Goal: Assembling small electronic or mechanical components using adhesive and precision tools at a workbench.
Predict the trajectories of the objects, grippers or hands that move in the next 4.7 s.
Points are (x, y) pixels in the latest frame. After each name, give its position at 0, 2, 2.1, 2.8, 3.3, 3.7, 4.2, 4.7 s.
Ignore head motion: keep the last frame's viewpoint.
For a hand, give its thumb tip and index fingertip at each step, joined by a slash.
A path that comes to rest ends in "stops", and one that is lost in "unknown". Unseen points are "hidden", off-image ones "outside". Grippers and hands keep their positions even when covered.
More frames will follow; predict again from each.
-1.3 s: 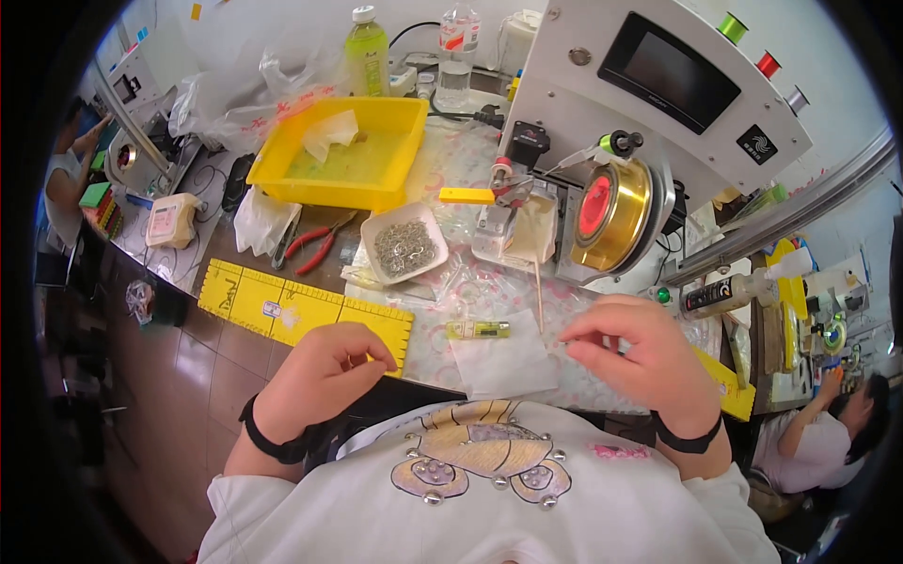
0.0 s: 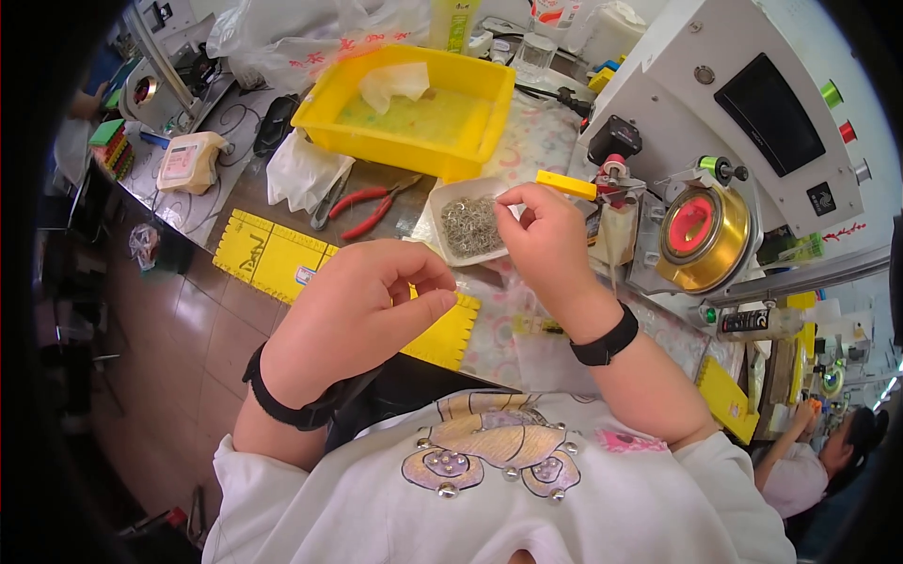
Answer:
left hand: (439, 302)/(434, 293) (622, 168)/(622, 164) (625, 168)/(625, 163) (624, 174)/(626, 164) (622, 186)/(635, 174) (595, 102)/(589, 98) (596, 120)/(616, 165) (587, 117)/(589, 122)
right hand: (503, 209)/(507, 204) (635, 192)/(631, 196) (637, 189)/(633, 193) (636, 184)/(633, 188) (629, 183)/(625, 188) (627, 183)/(626, 191) (631, 186)/(630, 193) (731, 377)/(737, 333)

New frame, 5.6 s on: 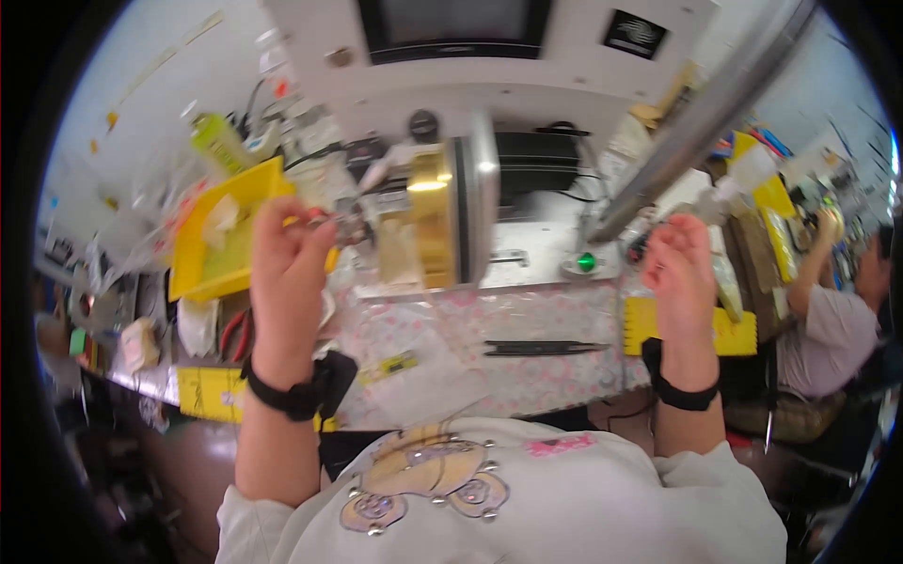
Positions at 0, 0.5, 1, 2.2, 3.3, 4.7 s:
winding arm with green thread bobbin: (420, 130) (420, 130) (420, 130) (423, 131) (438, 122) (438, 122)
left hand: (328, 229)/(313, 217) (313, 207)/(296, 199) (321, 218)/(309, 205) (357, 188)/(348, 184) (378, 354)/(367, 356) (370, 191)/(386, 205)
right hand: (660, 245)/(672, 218) (669, 236)/(676, 211) (484, 162)/(493, 107) (416, 151)/(418, 96) (378, 235)/(368, 237) (388, 197)/(388, 194)

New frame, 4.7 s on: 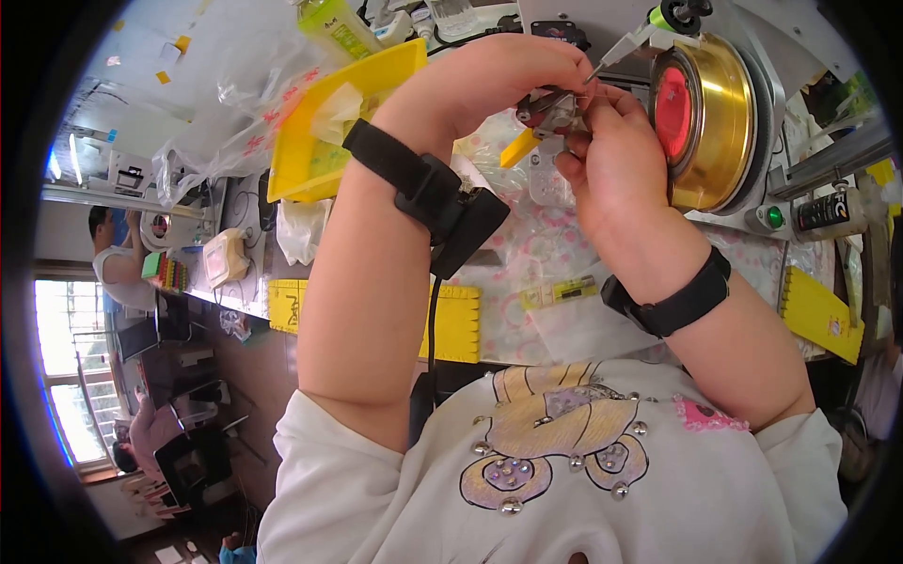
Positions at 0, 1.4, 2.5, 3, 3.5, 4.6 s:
left hand: (573, 78)/(588, 99) (579, 227)/(588, 209) (570, 219)/(577, 206) (573, 228)/(579, 211) (569, 223)/(576, 208) (481, 82)/(489, 93)
right hand: (585, 91)/(581, 89) (665, 276)/(642, 236) (646, 255)/(624, 222) (767, 277)/(783, 226) (737, 338)/(757, 285) (711, 351)/(725, 304)

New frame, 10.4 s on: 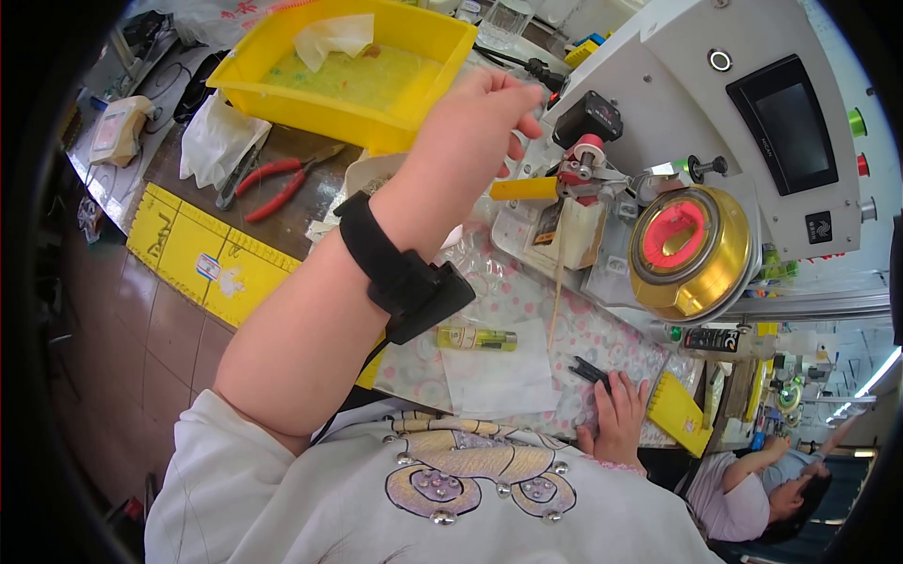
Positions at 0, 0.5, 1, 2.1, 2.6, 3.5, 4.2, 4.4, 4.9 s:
black thread snips: (593, 374) (593, 374) (596, 376) (837, 279) (747, 194) (744, 164) (822, 289) (689, 408) hidden
left hand: (525, 92)/(531, 105) (551, 159)/(545, 152) (632, 214)/(631, 202) (586, 278)/(603, 264) (612, 263)/(628, 252) (619, 257)/(632, 247) (636, 274)/(642, 265) (510, 77)/(539, 50) (357, 20)/(401, 18)
right hand: (580, 426)/(598, 385) (579, 427)/(596, 386) (599, 409)/(613, 375) (852, 346)/(864, 301) (753, 200)/(762, 180) (694, 184)/(709, 165) (803, 308)/(809, 280) (663, 429)/(677, 412) (595, 395)/(599, 357)

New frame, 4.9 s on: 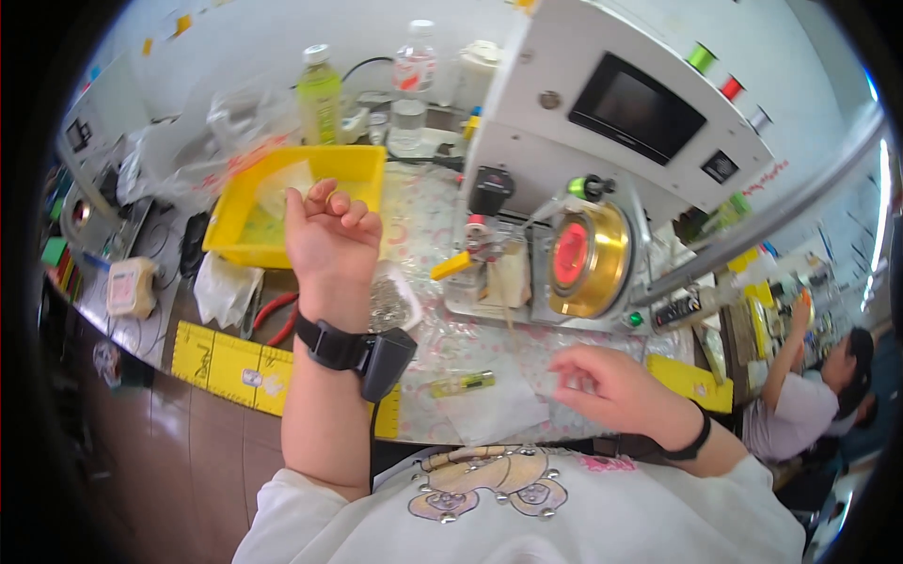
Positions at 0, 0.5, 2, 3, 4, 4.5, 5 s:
small glue bottle with teal tip: hidden hidden hidden (738, 339) (659, 278) (605, 322) (575, 325)
yellow clamp lever: (451, 265) (472, 262) hidden hidden hidden hidden hidden
left hand: (304, 184)/(332, 175) (462, 245)/(464, 253) (482, 272)/(489, 266) (498, 268)/(506, 266) (494, 265)/(499, 263) stops
right hand: (561, 394)/(555, 365) (527, 241)/(524, 244) (628, 348)/(621, 346) (765, 404)/(776, 306) (667, 307)/(682, 234) (586, 388)/(600, 293) (554, 371)/(576, 296)

